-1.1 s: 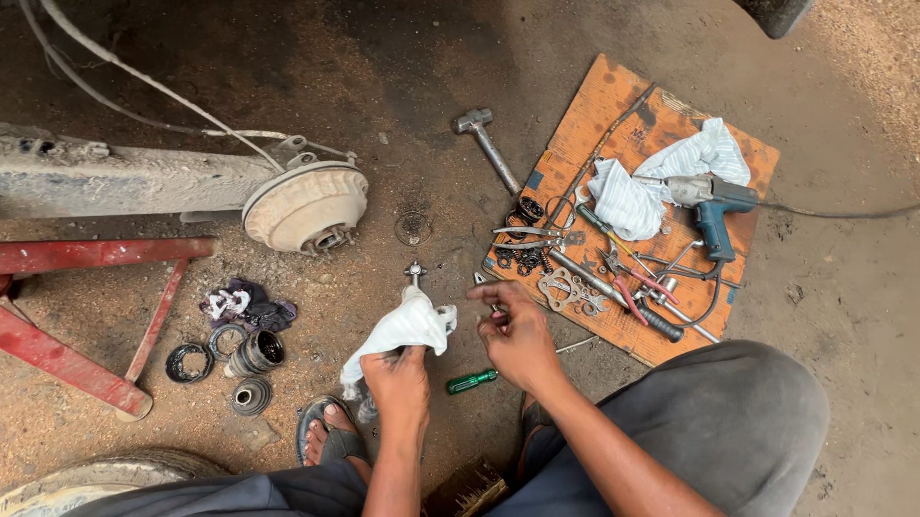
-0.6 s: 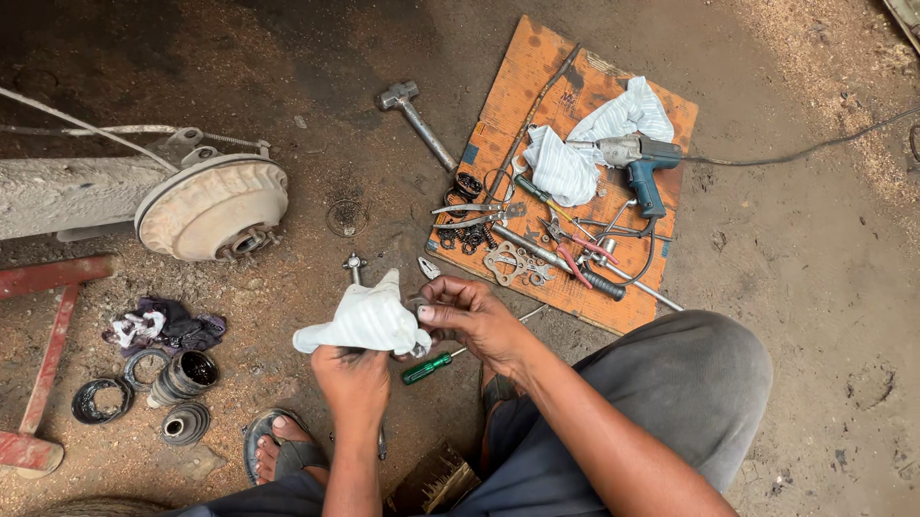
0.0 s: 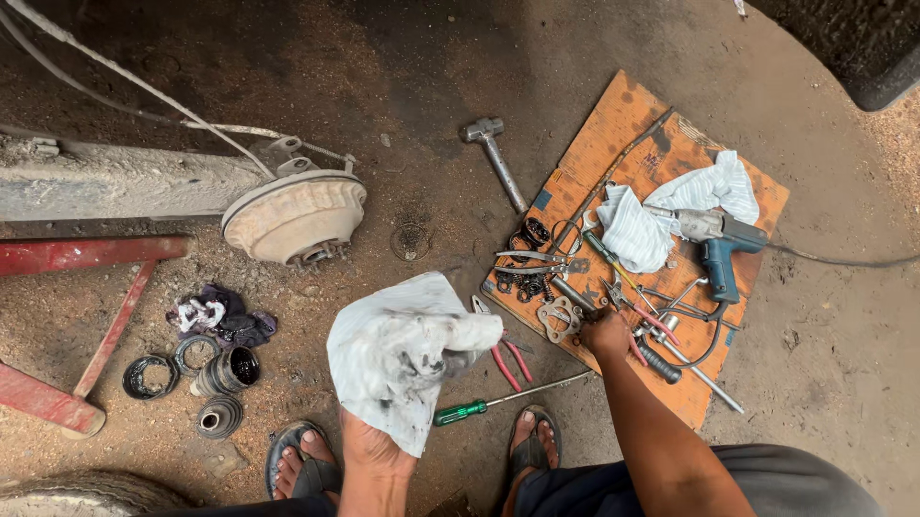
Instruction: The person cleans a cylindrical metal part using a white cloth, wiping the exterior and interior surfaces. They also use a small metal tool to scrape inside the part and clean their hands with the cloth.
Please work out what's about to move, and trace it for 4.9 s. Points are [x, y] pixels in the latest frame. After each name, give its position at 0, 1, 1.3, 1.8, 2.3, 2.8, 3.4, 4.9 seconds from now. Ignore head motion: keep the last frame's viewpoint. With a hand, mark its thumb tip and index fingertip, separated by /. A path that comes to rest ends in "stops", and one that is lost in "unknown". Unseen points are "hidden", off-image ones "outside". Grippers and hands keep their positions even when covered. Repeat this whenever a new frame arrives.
grease-stained white cloth: [398, 353] [368, 368] [374, 360] [441, 353] [442, 357] [467, 349] [456, 362] [465, 361]
small cylindrical metal pin: hidden hidden hidden [514, 279] hidden hidden [431, 372] hidden
left hand: [378, 362]/[386, 328] [357, 369]/[367, 341] [368, 348]/[376, 326] [408, 358]/[404, 337] [446, 362]/[448, 343] [466, 369]/[468, 347] [449, 363]/[446, 368] [451, 358]/[446, 358]
right hand: [580, 318]/[592, 313] [505, 301]/[508, 291] [494, 282]/[494, 281] [516, 324]/[499, 299] [451, 393]/[435, 377] [491, 333]/[478, 315] [468, 370]/[472, 351] [460, 355]/[469, 352]

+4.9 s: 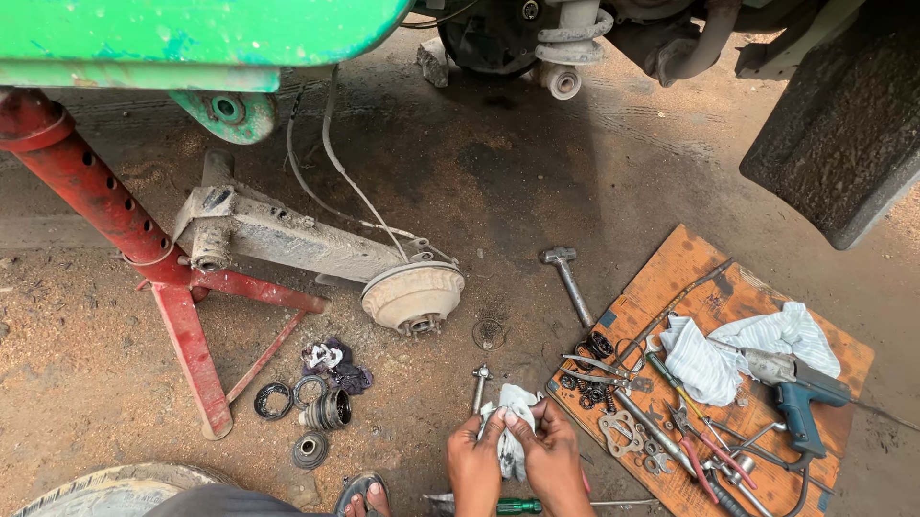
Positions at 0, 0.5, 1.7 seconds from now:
grease-stained white cloth: [513, 424] [505, 402] [512, 418]
left hand: [502, 415]/[498, 420] [505, 422]/[504, 397] [505, 434]/[499, 410]
right hand: [509, 417]/[517, 417] [518, 415]/[519, 392] [516, 427]/[517, 408]

